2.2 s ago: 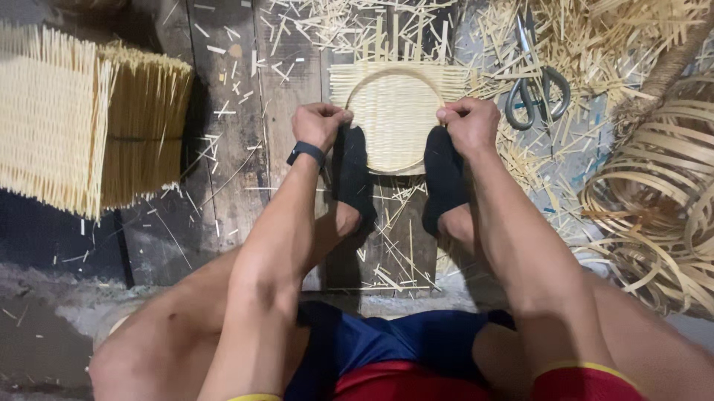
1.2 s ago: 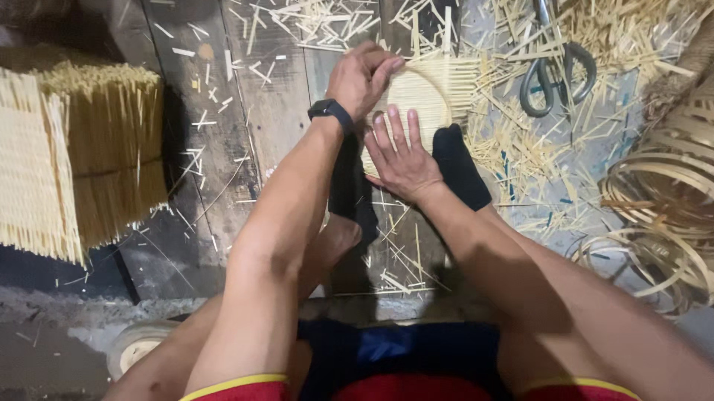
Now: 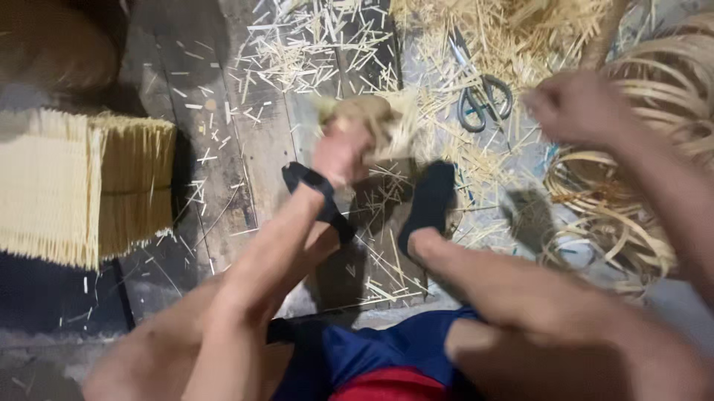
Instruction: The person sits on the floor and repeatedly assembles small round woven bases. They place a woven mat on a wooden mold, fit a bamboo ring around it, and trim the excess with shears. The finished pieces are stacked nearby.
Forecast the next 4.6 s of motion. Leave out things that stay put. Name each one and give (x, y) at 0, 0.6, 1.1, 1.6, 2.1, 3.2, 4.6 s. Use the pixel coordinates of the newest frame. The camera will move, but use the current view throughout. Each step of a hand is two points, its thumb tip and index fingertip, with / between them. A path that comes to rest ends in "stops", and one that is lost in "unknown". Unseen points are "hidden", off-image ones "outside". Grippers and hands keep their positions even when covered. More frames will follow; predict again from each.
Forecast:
woven bamboo mat: (366, 127) (360, 151) (372, 141) (381, 142) (387, 145) (380, 148) (377, 148)
bamboo ring: (364, 129) (361, 154) (373, 144) (380, 143) (384, 145) (380, 149) (377, 148)
round wooden mold: (361, 123) (363, 152) (370, 144) (380, 145) (384, 147) (381, 151) (377, 152)
metal shears: (476, 84) (476, 84) (476, 84) (476, 123) (434, 139) (437, 127) (430, 125)
left hand: (362, 155)/(365, 145) (291, 157)/(296, 149) (356, 149)/(341, 127) (390, 172)/(374, 123) (403, 165)/(381, 120) (411, 161)/(361, 124) (391, 180)/(379, 125)
right hand: (518, 105)/(530, 111) (341, 181)/(327, 144) (384, 137)/(388, 128) (476, 158)/(487, 145) (439, 153)/(461, 135) (450, 143)/(464, 124) (447, 131)/(459, 127)

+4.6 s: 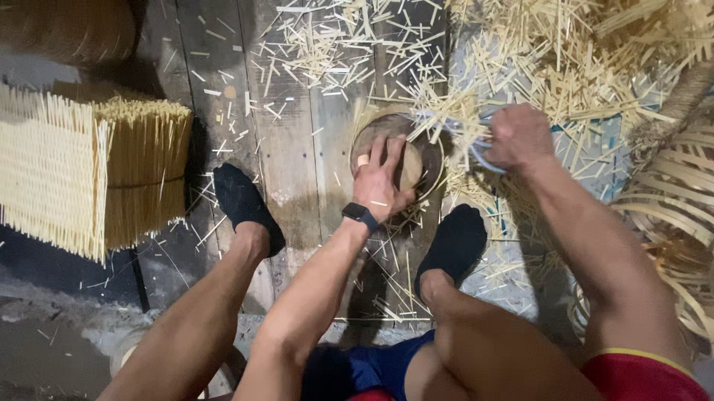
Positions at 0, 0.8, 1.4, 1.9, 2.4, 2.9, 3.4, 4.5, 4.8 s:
woven bamboo mat: (397, 158) hidden hidden hidden hidden hidden hidden (393, 157) (370, 151)
bamboo ring: (397, 159) (401, 161) (396, 166) (408, 162) (411, 167) (406, 167) (405, 164) (393, 157) (370, 151)
round wooden mold: (397, 162) (399, 162) (395, 168) (407, 164) (406, 174) (401, 171) (403, 162) (431, 176) (512, 165)
metal shears: (466, 130) (460, 129) (460, 130) (546, 103) stops
left hand: (409, 196)/(402, 135) (411, 195)/(404, 135) (392, 204)/(415, 147) (413, 186)/(404, 133) (410, 126)/(402, 120) (364, 145)/(360, 148) (365, 166)/(364, 166) (356, 140)/(363, 148) (358, 138)/(341, 122)
right hand: (486, 139)/(502, 135) (486, 139)/(502, 132) (490, 146)/(502, 132) (531, 126)/(564, 115) (444, 152)/(448, 151) (446, 173)/(454, 169) (445, 181)/(447, 178) (441, 174)/(445, 155) (532, 168)/(511, 149)

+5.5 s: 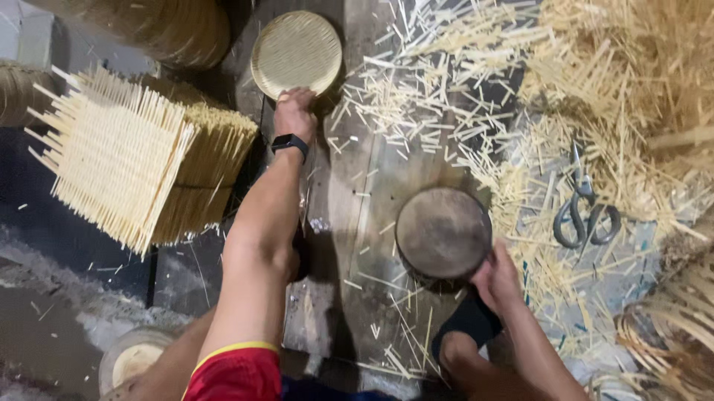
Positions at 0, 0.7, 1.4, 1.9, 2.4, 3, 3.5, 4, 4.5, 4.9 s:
round wooden mold: (443, 234) (437, 213) (428, 211) (428, 211) (428, 211) hidden hidden hidden hidden hidden
woven bamboo mat: (112, 156) (111, 140) (60, 114) outside (1, 169) (439, 212) (431, 211) (440, 211) stops
bamboo ring: hidden hidden hidden hidden hidden hidden hidden outside (619, 355) (534, 336)
left hand: (303, 109)/(315, 90) (190, 158)/(141, 128) (65, 165)/(68, 161) outside outside (400, 238)/(396, 220) (375, 203)/(367, 204) (361, 172)/(343, 157) (637, 341)/(669, 311) (531, 269)/(531, 246)
right hand: (485, 241)/(464, 236) (462, 240)/(455, 241) (473, 249)/(459, 250) (475, 254)/(462, 253) (478, 249)/(466, 250) (470, 222)/(474, 211) (474, 223)/(486, 211) outside outside/(694, 398) (589, 326)/(588, 313)

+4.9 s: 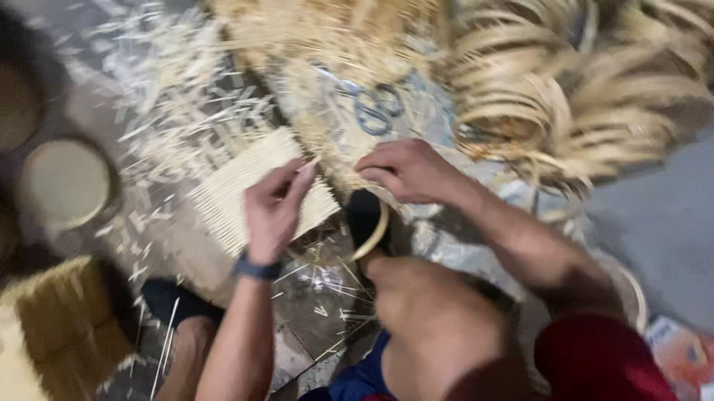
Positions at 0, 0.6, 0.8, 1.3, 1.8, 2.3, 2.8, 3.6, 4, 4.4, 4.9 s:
bamboo ring: (351, 212) (538, 377) (538, 377) hidden hidden hidden hidden hidden hidden hidden hidden
bamboo ring: hidden (521, 214) (513, 203) (351, 130) (316, 227) (337, 251) (229, 186) (212, 188) (184, 188) (232, 206) (238, 204)
left hand: (308, 175)/(301, 161) (272, 209)/(264, 195) (287, 212)/(282, 197) (284, 151)/(301, 140) (203, 158)/(278, 162) (218, 177)/(251, 224) (149, 206)/(168, 203) (141, 212)/(169, 222) (126, 226)/(158, 245) (160, 216)/(183, 232) (173, 209)/(187, 216)
right hand: (367, 174)/(364, 167) (516, 185)/(540, 206) (497, 184)/(497, 187) (418, 103)/(402, 104) (295, 175)/(275, 179) (262, 219)/(270, 208) (276, 107)/(272, 136) (270, 128)/(258, 155) (265, 162)/(270, 192) (258, 131)/(270, 164) (271, 160)/(275, 159)

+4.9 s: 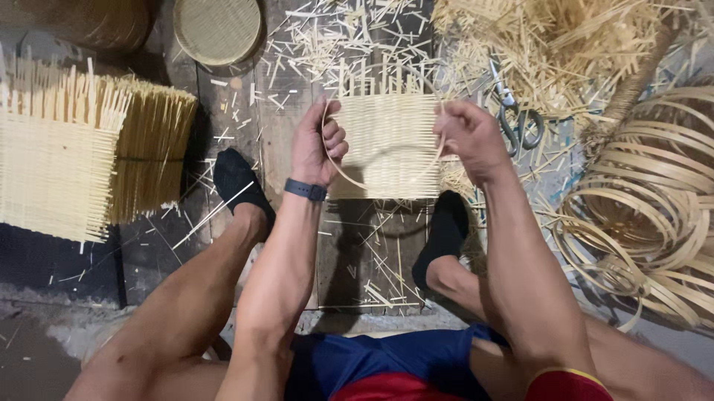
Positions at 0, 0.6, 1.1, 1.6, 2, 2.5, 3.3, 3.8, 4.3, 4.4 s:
metal shears: (510, 107) (510, 107) (510, 107) (510, 107) (510, 107) (510, 107) (510, 107) (510, 107) (496, 136) (493, 147)
woven bamboo mat: (386, 143) (386, 143) (386, 143) (386, 143) (395, 142) (412, 130) (394, 147) (402, 138) (406, 128) (407, 122)
bamboo ring: (384, 136) (382, 153) (384, 150) (388, 159) (396, 156) (397, 151) (391, 155) (392, 141) (393, 137) (394, 132)
left hand: (323, 105)/(330, 118) (337, 153)/(331, 145) (342, 155)/(335, 150) (343, 157)/(340, 148) (372, 119)/(367, 108) (388, 107)/(388, 107) (390, 114)/(382, 111) (373, 180)/(386, 171) (416, 156)/(387, 112) (414, 158)/(393, 109)
right hand: (440, 118)/(438, 119) (426, 148)/(430, 144) (428, 144)/(431, 140) (431, 152)/(435, 147) (373, 194)/(386, 140) (360, 197)/(366, 158) (425, 95)/(419, 99) (520, 157)/(522, 152) (489, 171)/(499, 163) (488, 181)/(492, 176)

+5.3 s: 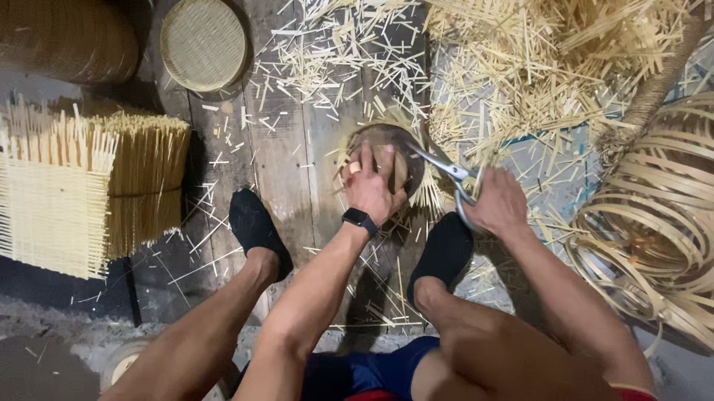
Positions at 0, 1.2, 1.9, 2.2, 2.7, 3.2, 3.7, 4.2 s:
round wooden mold: (384, 163) (382, 163) (386, 169) (384, 167) (384, 173) (391, 175) stops
metal shears: (455, 175) (453, 152) (458, 150) (451, 149) (453, 152) (442, 153) (446, 151) (478, 146)
bamboo ring: (384, 164) (382, 163) (387, 170) (384, 170) (384, 173) (391, 175) stops
left hand: (403, 196)/(393, 147) (405, 189)/(377, 144) (393, 201)/(392, 153) (396, 201)/(389, 153) (393, 208)/(390, 147) (408, 203)/(390, 147) (402, 214)/(406, 158) (395, 196)/(405, 156)
right hand: (457, 193)/(484, 182) (464, 167)/(488, 156) (468, 161)/(485, 150) (469, 165)/(483, 153) (470, 167)/(486, 156) (460, 164)/(478, 150) (463, 159)/(483, 153) (481, 161)/(500, 157)

